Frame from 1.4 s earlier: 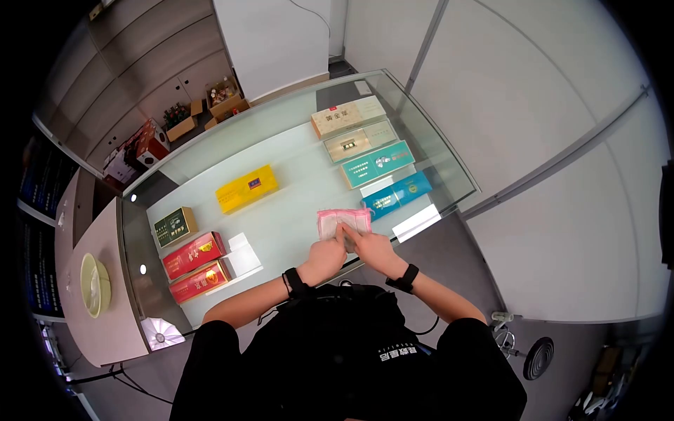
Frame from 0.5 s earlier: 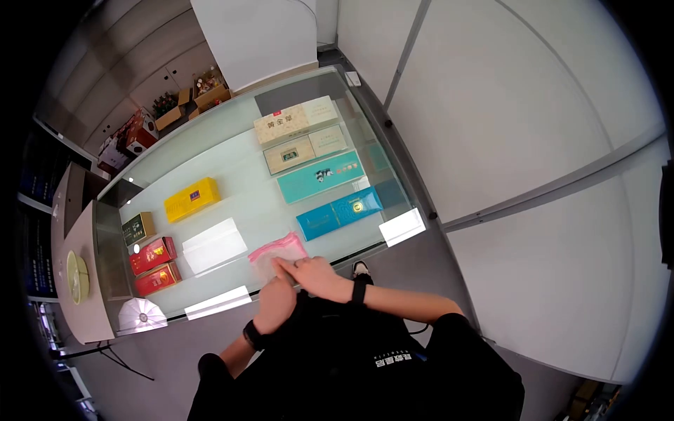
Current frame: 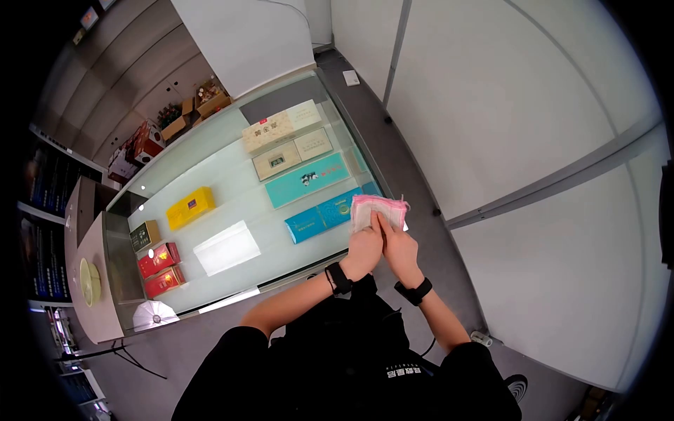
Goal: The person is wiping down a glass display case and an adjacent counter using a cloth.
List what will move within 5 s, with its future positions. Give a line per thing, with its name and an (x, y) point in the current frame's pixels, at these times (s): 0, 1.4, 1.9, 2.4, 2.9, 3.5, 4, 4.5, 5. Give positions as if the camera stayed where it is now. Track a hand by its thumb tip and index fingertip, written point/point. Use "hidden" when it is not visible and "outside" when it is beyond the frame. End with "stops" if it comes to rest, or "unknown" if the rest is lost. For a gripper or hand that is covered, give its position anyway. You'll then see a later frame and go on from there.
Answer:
pink-edged white cloth: (378, 213) (357, 194) (238, 216) (304, 188) (284, 188) (259, 192) (318, 172) (263, 180) (258, 184)
left hand: (374, 237)/(370, 209) (348, 212)/(349, 184) (241, 235)/(234, 214) (300, 208)/(294, 185) (272, 206)/(278, 184) (257, 210)/(252, 189) (310, 190)/(312, 166) (256, 199)/(253, 178) (255, 202)/(249, 182)
right hand: (383, 234)/(380, 212) (352, 214)/(356, 188) (250, 232)/(238, 212) (309, 211)/(301, 190) (284, 211)/(286, 188) (271, 213)/(258, 192) (315, 195)/(317, 169) (268, 203)/(262, 181) (265, 205)/(257, 186)

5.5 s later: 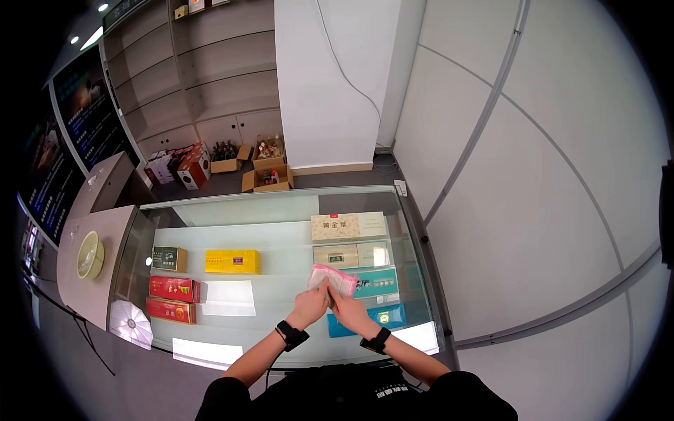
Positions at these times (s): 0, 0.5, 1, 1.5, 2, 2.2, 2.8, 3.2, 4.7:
pink-edged white cloth: (332, 280) (332, 281) (333, 280) (332, 281) (344, 280) (382, 278) (324, 267) (372, 260) (347, 200)
left hand: (325, 296)/(326, 275) (326, 296)/(326, 275) (326, 296)/(326, 276) (326, 296)/(326, 276) (336, 296)/(338, 276) (372, 291)/(377, 271) (321, 281)/(319, 263) (363, 274)/(366, 255) (341, 207)/(342, 195)
right hand: (333, 302)/(331, 284) (334, 302)/(332, 285) (335, 302)/(332, 285) (334, 302)/(332, 285) (343, 301)/(342, 282) (379, 298)/(381, 277) (328, 285)/(325, 266) (369, 280)/(370, 260) (347, 214)/(344, 202)

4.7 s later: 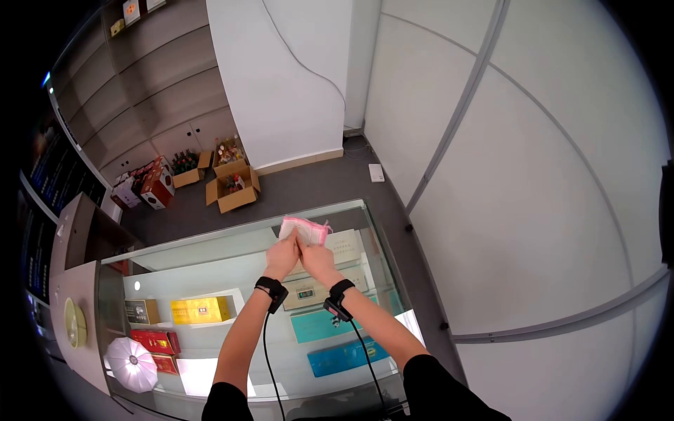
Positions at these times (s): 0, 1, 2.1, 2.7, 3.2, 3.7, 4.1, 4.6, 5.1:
pink-edged white cloth: (303, 232) (332, 256) (143, 375) (124, 364) (121, 371) (124, 368) (124, 367) (122, 366) (63, 321)
light green plastic basket with scraps: (75, 323) (75, 323) (75, 323) (75, 323) (75, 323) (74, 323) (59, 337) hidden (93, 395)
left hand: (297, 243)/(296, 226) (324, 270)/(320, 250) (147, 383)/(138, 368) (93, 382)/(94, 375) (64, 332)/(65, 325) (69, 332)/(72, 328) unknown
right hand: (306, 249)/(301, 235) (333, 276)/(324, 256) (147, 390)/(140, 375) (126, 372)/(125, 364) (124, 378)/(122, 372) (126, 373)/(124, 367) (125, 372)/(126, 369) (125, 373)/(124, 369) (63, 324)/(63, 318)

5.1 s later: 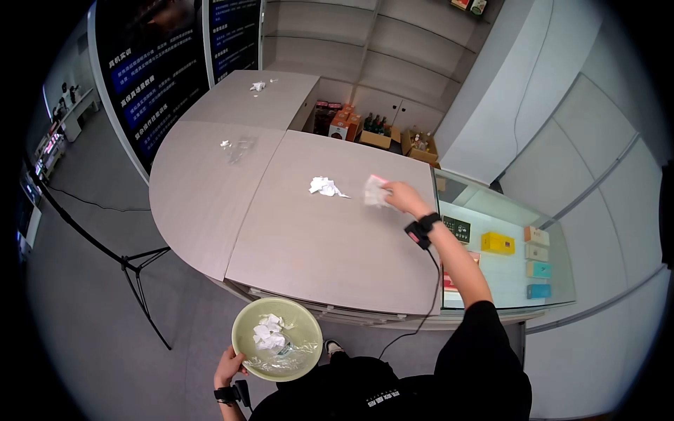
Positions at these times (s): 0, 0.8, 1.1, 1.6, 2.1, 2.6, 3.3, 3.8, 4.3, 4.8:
pink-edged white cloth: (377, 192) (329, 218) (311, 282) (311, 307) (360, 242) (364, 253) (365, 254) (365, 256) (409, 293) (438, 262)
light green plastic basket with scraps: (277, 339) (293, 327) (300, 321) (302, 318) (299, 327) (237, 315) (216, 168) (222, 169) stops
crumpled white tissue: (325, 187) (313, 224) (295, 292) (287, 308) hidden hidden hidden hidden hidden hidden
left hand: (244, 353)/(245, 348) (261, 339)/(263, 335) (267, 332)/(269, 327) (273, 326)/(275, 321) (266, 336)/(269, 332) (197, 330)/(202, 325) (194, 185)/(199, 187) (213, 195)/(206, 187) (408, 308)/(412, 287) (428, 273)/(431, 257)
right hand: (389, 195)/(385, 188) (334, 223)/(331, 215) (323, 288)/(314, 274) (329, 314)/(319, 300) (371, 256)/(369, 241) (366, 264)/(368, 250) (366, 262)/(368, 252) (369, 260)/(370, 251) (418, 304)/(417, 291) (440, 275)/(438, 263)

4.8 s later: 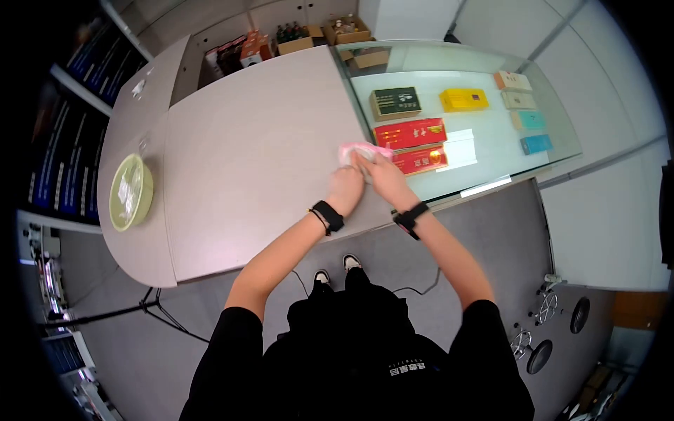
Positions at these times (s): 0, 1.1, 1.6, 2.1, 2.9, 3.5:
pink-edged white cloth: (363, 157) (347, 123) (349, 122) (339, 109) (323, 82) (324, 65)
left hand: (357, 174)/(353, 153) (344, 133)/(334, 120) (352, 132)/(338, 116) (339, 121)/(327, 104) (318, 90)/(311, 81) (318, 72)/(313, 64)
right hand: (372, 172)/(363, 159) (348, 129)/(345, 122) (354, 132)/(343, 119) (343, 113)/(334, 105) (326, 89)/(319, 80) (325, 71)/(319, 65)

